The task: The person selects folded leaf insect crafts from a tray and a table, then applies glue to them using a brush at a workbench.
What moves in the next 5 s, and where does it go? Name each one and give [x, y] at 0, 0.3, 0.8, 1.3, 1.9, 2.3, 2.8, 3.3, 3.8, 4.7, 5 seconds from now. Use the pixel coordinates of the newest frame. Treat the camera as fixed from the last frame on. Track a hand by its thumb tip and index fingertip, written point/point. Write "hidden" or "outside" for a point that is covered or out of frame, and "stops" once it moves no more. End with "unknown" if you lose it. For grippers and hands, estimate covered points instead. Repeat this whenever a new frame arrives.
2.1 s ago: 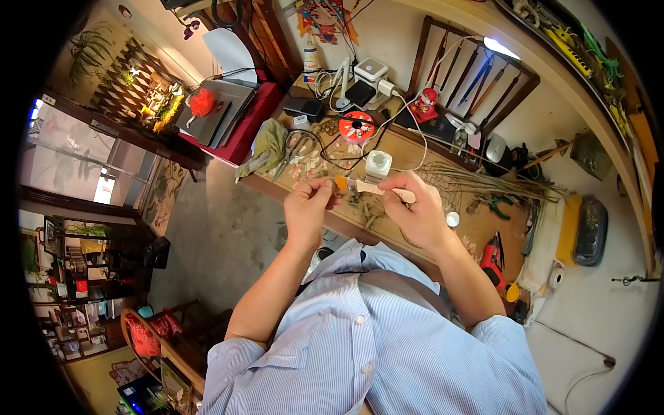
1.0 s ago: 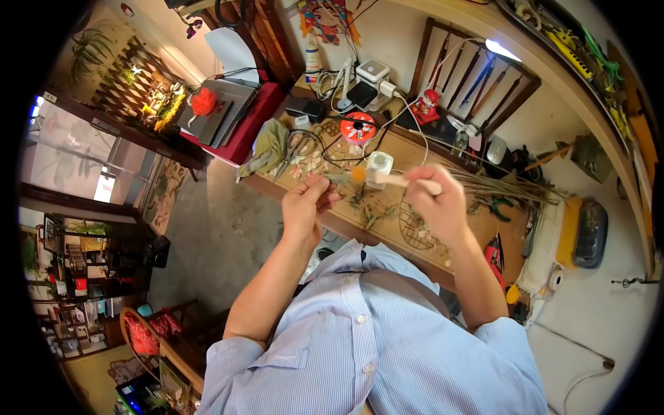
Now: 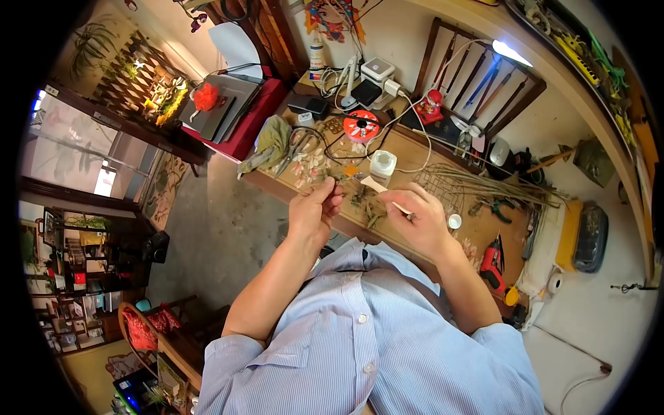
wooden-handled brush with orange bristles: [378, 187] [383, 190] [378, 186] [381, 185] [369, 185] [370, 187] [374, 184] [384, 172] [402, 171] [392, 181] [398, 177]
green folded leaf insect: [336, 178] [338, 177] [338, 175] [333, 175] [327, 172] [331, 174] [332, 174] [339, 175] [343, 177] [343, 187] [345, 193]
right hand: [392, 206]/[386, 197] [400, 211]/[394, 201] [399, 210]/[392, 201] [401, 209]/[392, 201] [395, 206]/[387, 202] [396, 209]/[387, 204] [401, 198]/[397, 181] [412, 179]/[408, 168] [428, 179]/[423, 167] [433, 178]/[421, 169] [435, 177]/[424, 169]

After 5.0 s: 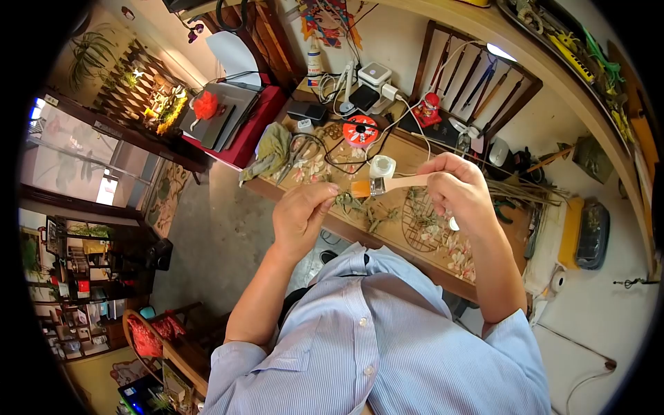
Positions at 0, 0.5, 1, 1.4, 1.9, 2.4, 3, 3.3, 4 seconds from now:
wooden-handled brush with orange bristles: [396, 183] [388, 188] [389, 191] [389, 192] [397, 154] [382, 160] [381, 162] [390, 155] [397, 153]
green folded leaf insect: [344, 199] [342, 195] [336, 192] [330, 191] [316, 190] [317, 188] [314, 183] stops
left hand: [329, 198]/[332, 192] [335, 202]/[334, 194] [326, 198]/[324, 192] [319, 198]/[316, 188] [292, 187]/[299, 184] [296, 187]/[305, 188] unknown
right hand: [432, 181]/[422, 174] [425, 186]/[413, 180] [421, 189]/[412, 186] [418, 190]/[409, 187] [409, 153]/[412, 144] [382, 162]/[386, 158] [382, 161]/[386, 158] [392, 148]/[397, 143] [407, 142]/[409, 136]

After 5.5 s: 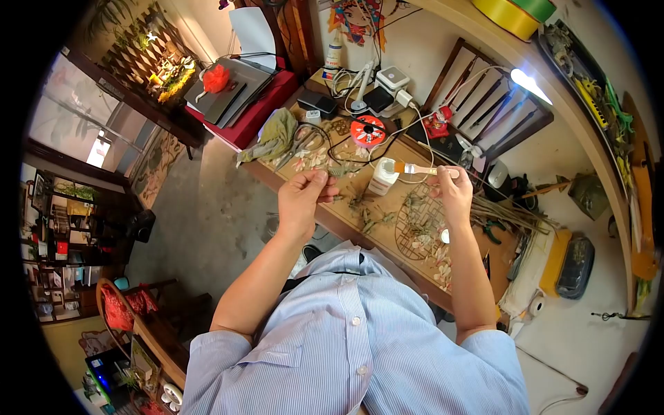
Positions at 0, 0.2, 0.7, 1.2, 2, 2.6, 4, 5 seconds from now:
wooden-handled brush with orange bristles: [424, 170] [435, 168] [393, 183] [402, 178] [416, 174] [423, 176] [392, 189] [391, 193]
green folded leaf insect: [337, 172] [337, 171] [347, 173] [347, 174] [351, 177] [347, 188] [346, 191] [339, 190]
left hand: [321, 173]/[326, 175] [321, 171]/[326, 176] [331, 170]/[336, 177] [330, 171]/[335, 176] [332, 177]/[335, 175] [337, 179]/[339, 172] [338, 181]/[340, 177] [327, 177]/[333, 174]
right hand: [442, 168]/[441, 170] [455, 168]/[452, 167] [416, 186]/[412, 181] [420, 181]/[418, 177] [443, 172]/[438, 172] [450, 173]/[447, 172] [422, 182]/[420, 181] [420, 188]/[416, 188]

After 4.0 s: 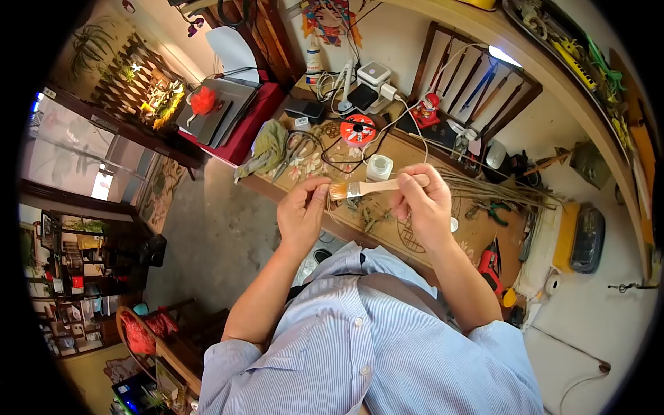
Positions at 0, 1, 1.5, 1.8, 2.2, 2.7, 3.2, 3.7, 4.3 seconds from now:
wooden-handled brush with orange bristles: [378, 187] [379, 190] [387, 189] [381, 191] [394, 185] [380, 186] [384, 186] [393, 187] [399, 184]
left hand: [324, 186]/[327, 181] [313, 184]/[320, 179] [309, 182]/[317, 177] [317, 183]/[323, 181] [320, 183]/[322, 179] stops
right hand: [407, 175]/[405, 175] [408, 182]/[404, 182] [409, 181]/[408, 182] [401, 190]/[402, 185] [410, 186]/[411, 181] [402, 185]/[400, 181] [407, 183]/[404, 181] [414, 185]/[412, 183] [422, 193]/[422, 186]

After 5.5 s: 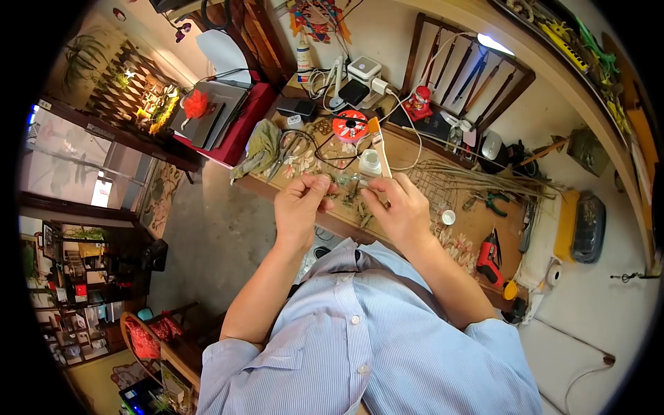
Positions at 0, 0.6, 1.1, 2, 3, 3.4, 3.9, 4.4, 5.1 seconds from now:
wooden-handled brush with orange bristles: [381, 156] [380, 155] [383, 158] [358, 193] [391, 166] [375, 187] [380, 189] [381, 184] [399, 153]
green folded leaf insect: [350, 181] [352, 178] [333, 181] [329, 180] [331, 187] [339, 201] [347, 208] [346, 202] [343, 210]
left hand: [322, 177]/[327, 183] [328, 188]/[325, 179] [319, 187]/[320, 188] [322, 187]/[317, 186] [321, 193]/[316, 190] [328, 205]/[326, 199] [336, 209]/[333, 205] [333, 217]/[334, 208] [332, 239]/[339, 230]
right hand: [369, 193]/[377, 187] [374, 189]/[381, 188] [383, 191]/[383, 181] [379, 211]/[374, 202] [412, 178]/[409, 170] [399, 183]/[394, 183] [404, 183]/[399, 185] [404, 182]/[399, 181] [421, 149]/[418, 143]

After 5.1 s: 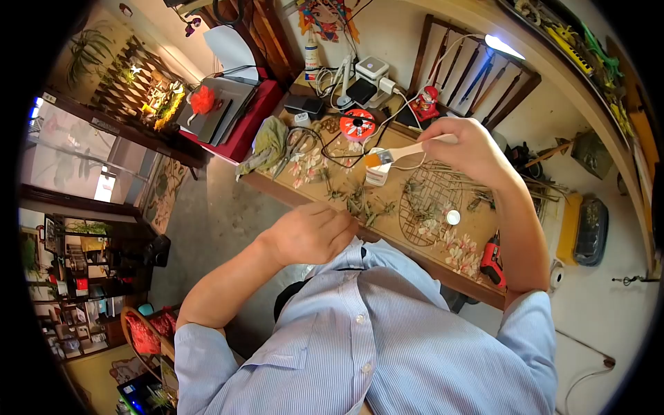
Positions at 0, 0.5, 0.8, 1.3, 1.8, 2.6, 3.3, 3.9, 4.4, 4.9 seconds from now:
wooden-handled brush with orange bristles: [408, 150] [385, 203] [380, 186] [378, 195] [375, 192] [363, 187] [369, 191] [394, 184] [397, 185] [380, 187]
green folded leaf insect: [352, 205] [329, 181] [330, 178] [334, 179] [335, 176] [331, 172] [332, 175] [326, 172] [328, 172] [332, 179]
left hand: [340, 235]/[347, 225] [325, 199]/[328, 194] [326, 194]/[325, 191] [326, 182]/[326, 184] [326, 177]/[325, 181] [325, 176]/[325, 182] [322, 174]/[321, 183] [309, 172]/[310, 182] [309, 173]/[309, 183] [321, 176]/[322, 181]
right hand: [429, 147]/[427, 141] [403, 216]/[405, 204] [409, 188]/[404, 191] [396, 204]/[399, 197] [395, 202]/[397, 195] [381, 210]/[384, 200] [385, 203]/[385, 197] [412, 190]/[408, 187] [413, 191]/[411, 189] [399, 193]/[396, 188]

